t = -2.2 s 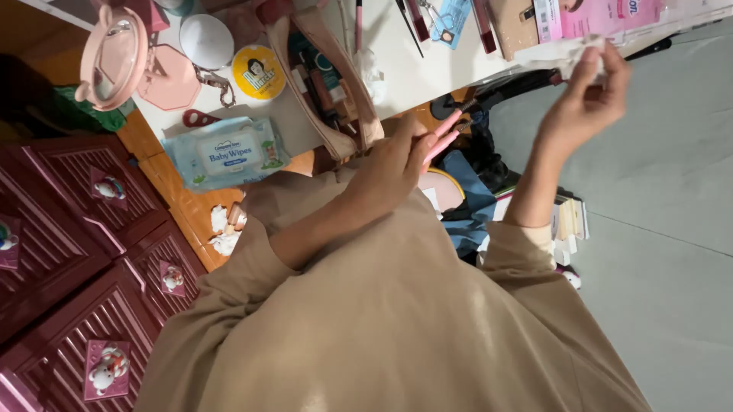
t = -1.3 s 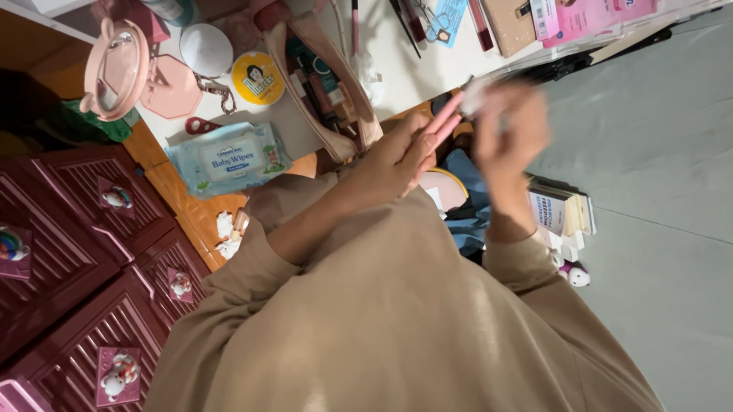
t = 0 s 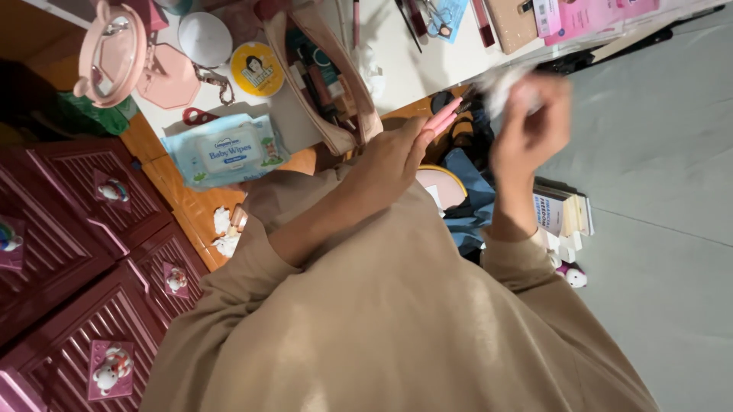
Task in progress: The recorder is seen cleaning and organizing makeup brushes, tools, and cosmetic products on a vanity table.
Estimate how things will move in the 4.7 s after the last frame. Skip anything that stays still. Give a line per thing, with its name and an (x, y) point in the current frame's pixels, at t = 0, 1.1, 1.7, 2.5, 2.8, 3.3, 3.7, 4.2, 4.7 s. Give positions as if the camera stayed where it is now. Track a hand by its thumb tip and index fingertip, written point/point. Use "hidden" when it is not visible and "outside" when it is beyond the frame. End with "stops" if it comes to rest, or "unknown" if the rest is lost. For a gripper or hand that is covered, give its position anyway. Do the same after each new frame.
pair of pink makeup brushes: (441, 118) (443, 124) (441, 123) (439, 125) (434, 133) (442, 128) (440, 128) (441, 129) (450, 144)
stained crumpled white wipe: (504, 89) (480, 108) (502, 96) (476, 98) (454, 116) (534, 90) (498, 91) (527, 84) (519, 78)
left hand: (430, 134)/(427, 126) (435, 144)/(428, 127) (428, 142)/(426, 131) (431, 147)/(421, 128) (436, 145)/(422, 140) (429, 133)/(433, 157) (425, 130)/(436, 160) (426, 132)/(430, 165) (432, 149)/(436, 179)
right hand: (521, 88)/(521, 86) (482, 108)/(487, 106) (515, 101)/(515, 101) (491, 90)/(486, 89) (459, 129)/(457, 127) (534, 97)/(533, 97) (521, 90)/(522, 88) (550, 90)/(551, 86) (550, 82)/(549, 79)

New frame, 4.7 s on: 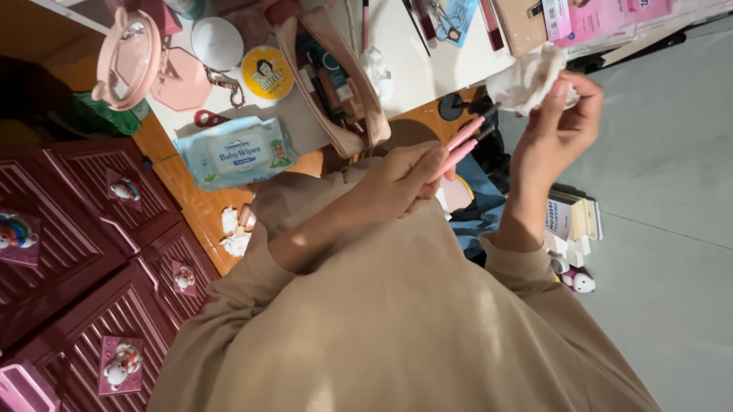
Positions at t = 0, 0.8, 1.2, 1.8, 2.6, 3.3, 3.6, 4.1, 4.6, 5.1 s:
pair of pink makeup brushes: (458, 147) (470, 161) (469, 151) (427, 116) (354, 79) (311, 81) (322, 87) (306, 75) hidden hidden
stained crumpled white wipe: (529, 81) (502, 145) (570, 99) (477, 107) (418, 138) (420, 143) (434, 109) (403, 66) (411, 69) (411, 69)
dark red lip gloss tube: (425, 17) (425, 17) (425, 17) (425, 17) (425, 17) (425, 17) (425, 17) (425, 17) (425, 17) outside
left hand: (441, 150)/(444, 181) (458, 166)/(456, 195) (449, 153)/(449, 188) (428, 114)/(448, 105) (360, 73)/(371, 63) (321, 84)/(332, 81) (347, 119)/(319, 70) (359, 115)/(318, 72) (320, 138)/(304, 105) (374, 70)/(378, 50)
right hand: (560, 86)/(559, 82) (502, 149)/(515, 133) (580, 93)/(582, 78) (504, 113)/(509, 86) (423, 144)/(424, 137) (417, 155)/(416, 145) (433, 106)/(438, 102) (414, 83)/(413, 59) (425, 37)/(420, 33) (435, 26)/(436, 27)

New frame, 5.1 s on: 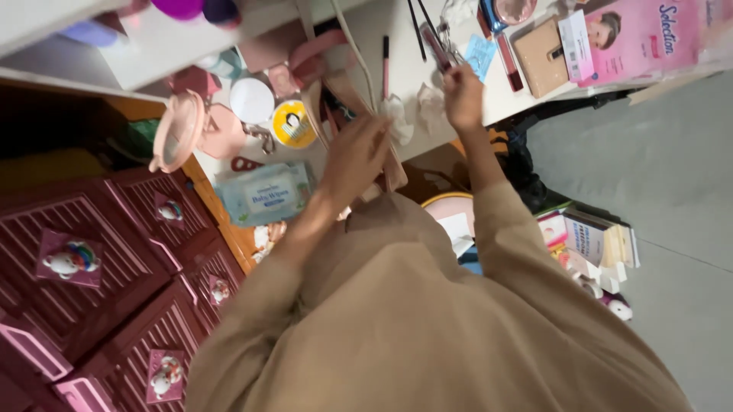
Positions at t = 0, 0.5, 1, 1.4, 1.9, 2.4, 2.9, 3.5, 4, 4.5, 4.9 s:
thin black makeup brush: (417, 30) (416, 54) (427, 46) (495, 69) (492, 127) (479, 143) (329, 141) (319, 147) hidden hidden hidden
thin black makeup brush: (429, 23) (473, 59) (494, 70) (521, 90) (499, 148) (470, 172) (327, 152) (315, 162) hidden hidden hidden
pink eyeliner pen: (385, 76) (385, 76) (385, 76) (385, 76) (385, 76) (385, 76) (385, 76) (385, 76) (385, 76) (386, 77) (424, 60)
black eyeliner cap: (385, 47) (385, 47) (385, 47) (385, 47) (385, 47) (385, 47) (385, 47) (385, 47) (385, 47) (371, 49) (415, 79)
dark red lip gloss tube: (436, 49) (431, 95) stops
left hand: (386, 136)/(388, 119) (422, 27)/(417, 26) (411, 39)/(408, 34) (457, 74)/(452, 77) (481, 152)/(468, 163) (423, 201)/(414, 196) (322, 173)/(308, 156) (325, 166)/(315, 160) (326, 172)/(319, 173) (320, 173)/(315, 167) (371, 150)/(367, 141)
right hand: (447, 73)/(448, 74) (452, 84)/(468, 76) (468, 86)/(489, 77) (500, 111)/(486, 102) (493, 147)/(472, 148) (473, 154)/(459, 155) (343, 153)/(343, 147) (338, 164)/(330, 146) (408, 101)/(397, 101) (390, 75)/(393, 75) (428, 71)/(422, 73)

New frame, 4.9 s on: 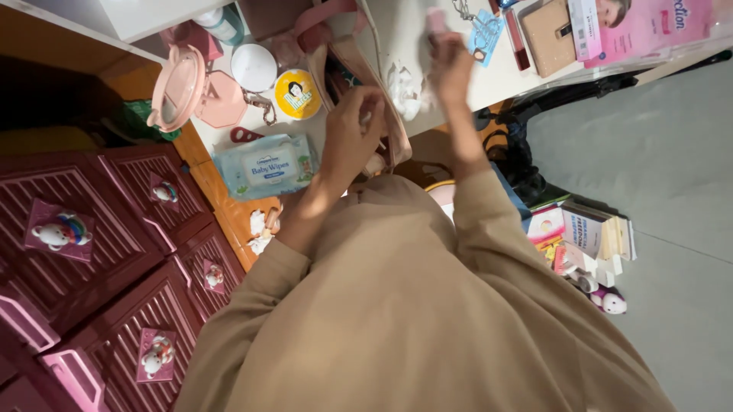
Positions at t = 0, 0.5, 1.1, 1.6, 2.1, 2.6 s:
pink eyeliner pen: (436, 29) (481, 122) (491, 153) (443, 159) (409, 182) (430, 171)
black eyeliner cap: (427, 46) (488, 91) (512, 117) (457, 118) (372, 164) (379, 177)
left hand: (381, 105)/(379, 95) (473, 112)/(471, 93) (408, 76)/(414, 60) (384, 171)/(384, 158) (372, 178)/(369, 152) (384, 189)/(386, 175)
right hand: (440, 39)/(434, 42) (481, 143)/(469, 136) (496, 154)/(485, 154) (441, 170)/(434, 156) (416, 188)/(407, 180) (435, 166)/(415, 165)

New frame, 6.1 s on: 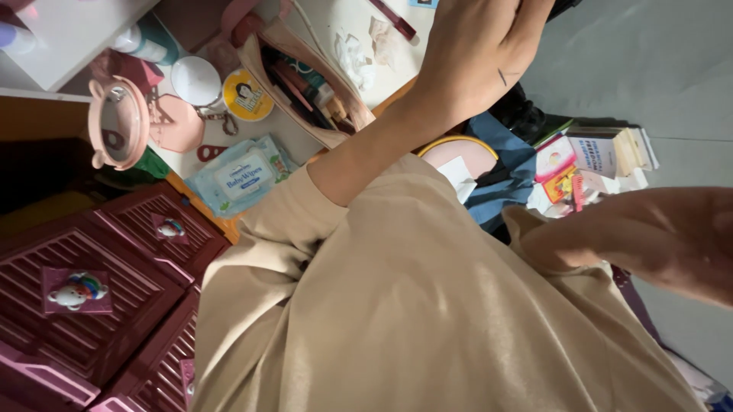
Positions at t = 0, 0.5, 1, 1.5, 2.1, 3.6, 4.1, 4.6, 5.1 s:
pink eyeliner pen: hidden (627, 170) (612, 166) (601, 165) (605, 178) (684, 144) (678, 135) (664, 125) (546, 52)
black eyeliner cap: hidden hidden hidden hidden hidden (569, 55) (569, 69) (563, 100) (468, 44)
left hand: outside outside outside outside (554, 20)/outside (581, 76)/(602, 39) (578, 85)/(600, 53) (562, 113)/(578, 84) (485, 60)/(485, 53)
right hand: (687, 180)/(669, 149) (620, 166)/(620, 136) (600, 161)/(605, 133) (584, 158)/(599, 135) (594, 173)/(606, 154) (714, 156)/(670, 115) (705, 134)/(663, 117) (673, 108)/(640, 107) (534, 58)/(523, 40)

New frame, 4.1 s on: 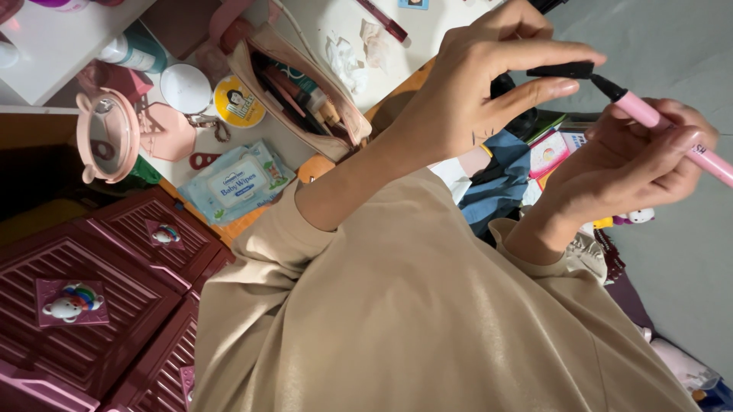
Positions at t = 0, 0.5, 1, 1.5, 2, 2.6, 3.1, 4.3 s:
pink eyeliner pen: (671, 134) (657, 126) (538, 52) (366, 29) (343, 38) (308, 52) hidden hidden
black eyeliner cap: (561, 71) (555, 101) (459, 45) (341, 12) hidden hidden hidden hidden
left hand: (570, 87)/(592, 54) (555, 114)/(570, 85) (477, 61)/(477, 53) (274, 146)/(262, 127) (264, 191)/(212, 198) (259, 210)/(199, 199) (259, 200)/(220, 196) (224, 194)/(222, 197)
right hand: (698, 133)/(657, 115) (666, 108)/(633, 106) (526, 57)/(515, 39) (378, 35)/(375, 32) (318, 65)/(308, 62) (246, 194)/(231, 186) (250, 180)/(249, 175) (235, 182)/(233, 178)

